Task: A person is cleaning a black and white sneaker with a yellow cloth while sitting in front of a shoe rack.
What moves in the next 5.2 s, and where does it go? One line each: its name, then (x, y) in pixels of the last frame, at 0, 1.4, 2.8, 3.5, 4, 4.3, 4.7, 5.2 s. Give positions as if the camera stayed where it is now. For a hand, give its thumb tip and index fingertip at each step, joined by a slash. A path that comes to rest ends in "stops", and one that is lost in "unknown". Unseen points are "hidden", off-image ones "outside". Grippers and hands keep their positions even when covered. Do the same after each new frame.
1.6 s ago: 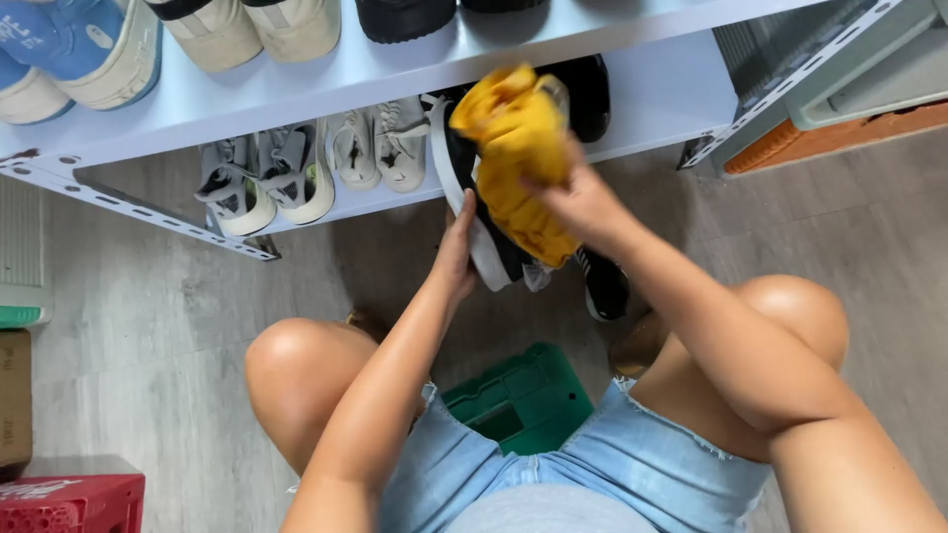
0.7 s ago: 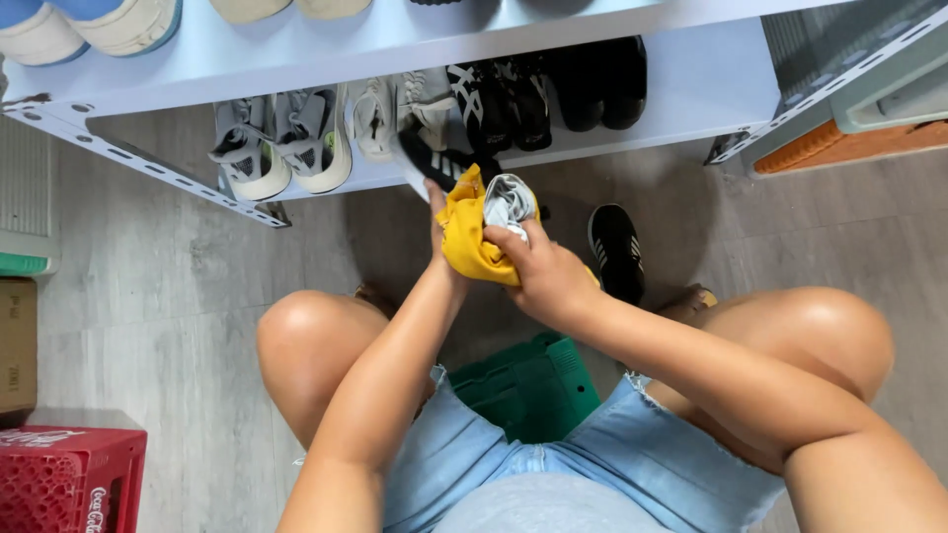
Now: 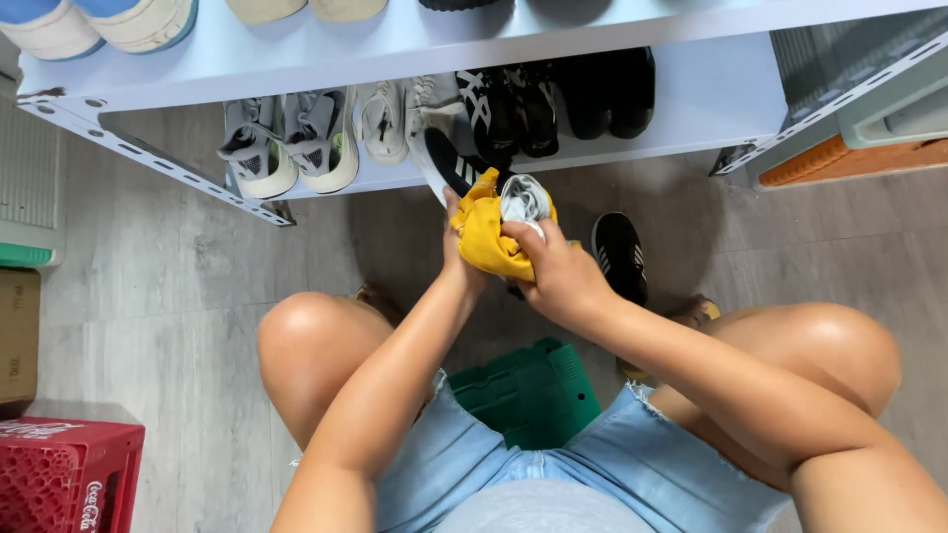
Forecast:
black sneaker with white stripes: (452, 172) (474, 180) (557, 264) (553, 275) (501, 185) (529, 215) (486, 192) (470, 187)
yellow cloth with gray trim: (499, 227) (567, 246) (573, 139) (570, 140) (539, 181) (595, 160) (558, 203) (553, 210)
left hand: (538, 203)/(518, 199) (428, 159)/(480, 155) (541, 228)/(532, 213) (544, 237)/(533, 222) (490, 195)/(478, 186) (518, 201)/(522, 204) (463, 167)/(511, 173) (420, 167)/(479, 163)
right hand: (513, 280)/(502, 229) (567, 157)/(566, 157) (583, 149)/(614, 109) (582, 157)/(627, 108) (545, 202)/(560, 167) (584, 183)/(591, 135) (585, 195)/(588, 151) (618, 268)/(615, 233)

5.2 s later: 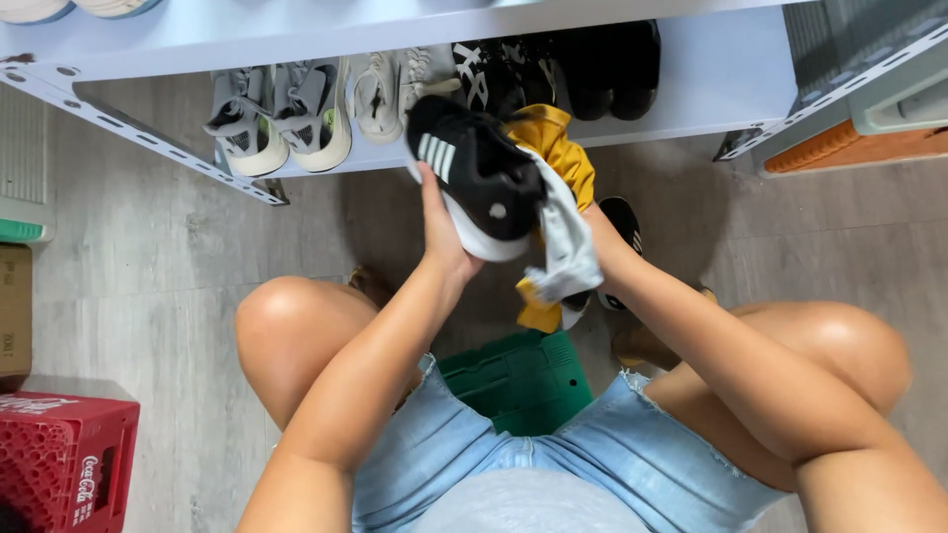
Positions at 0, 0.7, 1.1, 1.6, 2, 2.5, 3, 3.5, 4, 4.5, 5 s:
black sneaker with white stripes: (471, 175) (452, 157) (429, 146) (445, 142) (532, 213) (539, 235) (539, 246) (502, 157) (574, 235) (515, 189) (528, 200)
yellow cloth with gray trim: (557, 200) (539, 270) (546, 275) (526, 180) (540, 183) (561, 154) (547, 196) (524, 209) (645, 133) (582, 272) (593, 227)
left hand: (419, 153)/(482, 149) (425, 162)/(418, 173) (417, 154)/(390, 165) (452, 148)/(437, 166) (517, 175)/(502, 167) (528, 187)/(511, 178) (536, 187)/(513, 179) (513, 193)/(495, 170) (567, 226)/(554, 209) (473, 172)/(507, 171) (480, 175)/(522, 181)
right hand: (622, 262)/(621, 226) (574, 232)/(566, 205) (536, 219)/(528, 204) (522, 214)/(571, 158) (538, 218)/(569, 156) (558, 192)/(576, 158) (538, 221)/(569, 172) (535, 251)/(557, 193) (631, 132)/(630, 146) (628, 155)/(609, 164) (611, 199)/(598, 210)

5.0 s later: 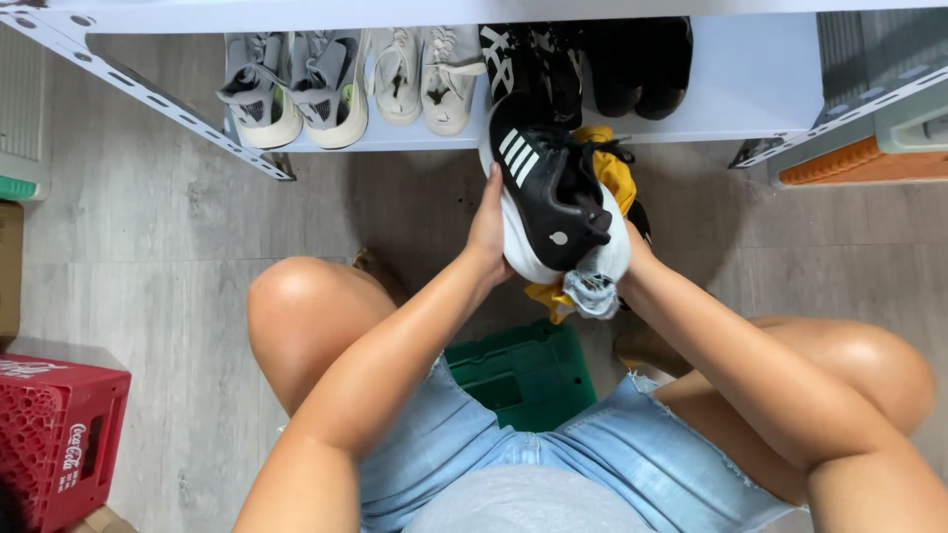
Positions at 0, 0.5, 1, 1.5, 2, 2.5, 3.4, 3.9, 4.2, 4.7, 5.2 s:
black sneaker with white stripes: (542, 190) (544, 192) (515, 161) (550, 260) (561, 279) (536, 145) (544, 229) (524, 178) (554, 205) (456, 163) (535, 139)
yellow cloth with gray trim: (604, 222) (614, 196) (514, 248) (570, 172) (588, 157) (529, 212) (593, 150) (601, 172) (654, 130) (544, 254) (527, 213)
left hand: (496, 161)/(537, 171) (504, 157)/(545, 167) (471, 166)/(468, 181) (565, 229)/(555, 205) (565, 231)/(552, 210) (549, 217)/(544, 198) (531, 191)/(531, 181) (494, 158)/(532, 162) (529, 175)/(584, 192) (414, 158)/(452, 158) (531, 167)/(527, 168)
right hand: (625, 195)/(610, 206) (574, 209)/(566, 224) (542, 261)/(548, 213) (574, 196)/(615, 151) (589, 172)/(638, 130) (539, 248)/(564, 206) (593, 174)/(658, 124) (586, 176)/(604, 149) (651, 117)/(638, 131) (532, 268)/(533, 219) (559, 235)/(570, 181)

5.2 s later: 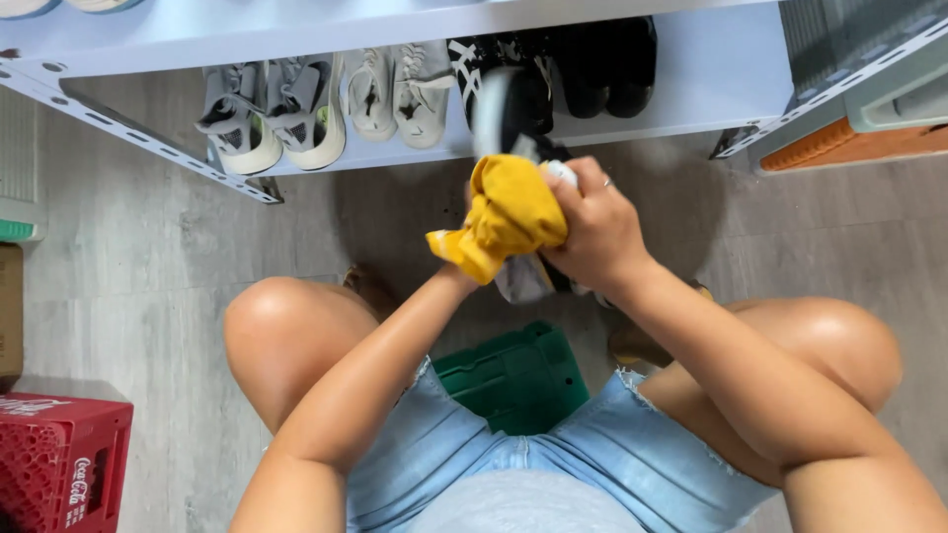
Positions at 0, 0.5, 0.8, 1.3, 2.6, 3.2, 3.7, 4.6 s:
black sneaker with white stripes: (511, 141) (507, 142) (530, 245) (514, 196) (506, 190) (453, 148) (497, 155) (481, 154)
yellow cloth with gray trim: (507, 215) (503, 198) (515, 194) (576, 165) (579, 164) (619, 147) (742, 89) (728, 86)
left hand: (507, 169)/(507, 169) (520, 197)/(513, 176) (531, 210)/(526, 196) (484, 166)/(533, 163) (475, 171)/(527, 171) (406, 132)/(416, 152) (443, 144)/(470, 150) (438, 150)/(453, 161)
right hand: (541, 234)/(546, 179) (540, 237)/(541, 182) (546, 215)/(556, 164) (573, 153)/(571, 136) (569, 156)/(555, 159) (665, 110)/(630, 104) (765, 62)/(740, 52) (712, 74)/(709, 68)

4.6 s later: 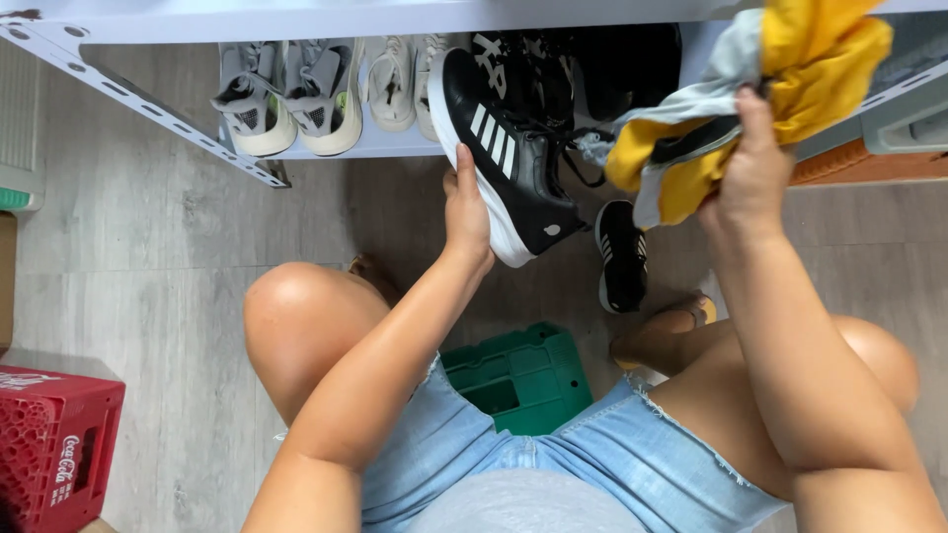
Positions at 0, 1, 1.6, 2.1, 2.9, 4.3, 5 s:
black sneaker with white stripes: (501, 155) (450, 174) (536, 160) (556, 172) (524, 167) (537, 162) (533, 158)
yellow cloth with gray trim: (755, 104) (870, 156) (610, 210) (488, 166) (446, 174) (597, 201) (615, 163)
left hand: (460, 149)/(470, 160) (424, 154)/(417, 182) (492, 136)/(558, 148) (521, 146)/(572, 164) (518, 137)/(503, 154) (477, 145)/(559, 155) (496, 143)/(501, 151)
right hand: (741, 91)/(737, 84) outside/(906, 97) (595, 151)/(586, 150) (654, 123)/(660, 95) (584, 210)/(575, 179) (593, 150)/(597, 154) (587, 184)/(647, 115)

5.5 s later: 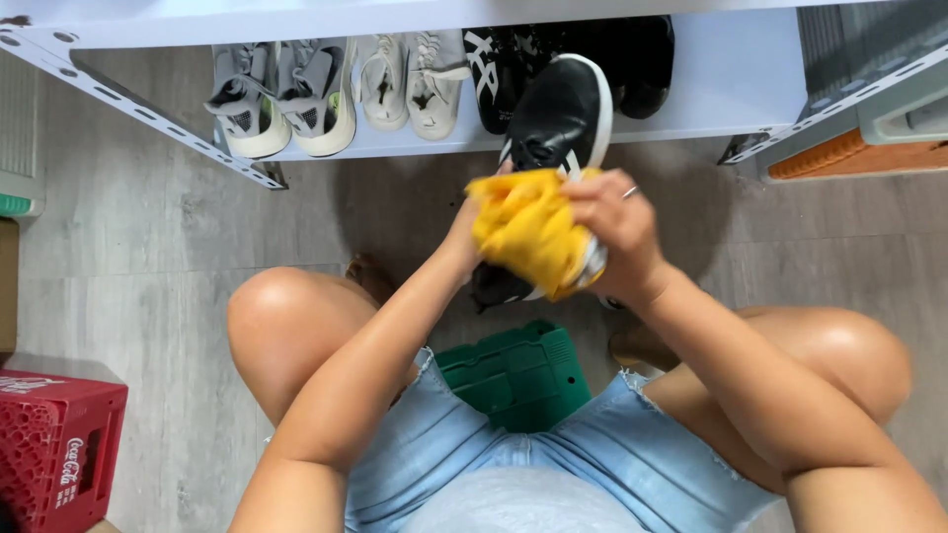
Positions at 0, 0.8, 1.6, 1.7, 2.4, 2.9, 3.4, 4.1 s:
black sneaker with white stripes: (551, 155) (545, 150) (536, 206) (554, 210) (580, 213) (520, 163) (539, 229) (421, 134)
yellow cloth with gray trim: (533, 230) (542, 210) (598, 168) (660, 112) (673, 93) (517, 239) (590, 129) (640, 112)
left hand: (522, 177)/(525, 163) (537, 184)/(540, 192) (526, 175)/(525, 171) (540, 191)/(544, 185) (535, 178)/(595, 213) (512, 160)/(556, 192) (533, 186)/(537, 176) (350, 138)/(406, 104)
right hand: (538, 253)/(559, 222) (549, 232)/(576, 201) (588, 196)/(637, 156) (646, 134)/(707, 113) (643, 128)/(644, 128) (516, 280)/(507, 228) (586, 146)/(624, 93) (641, 133)/(672, 86)

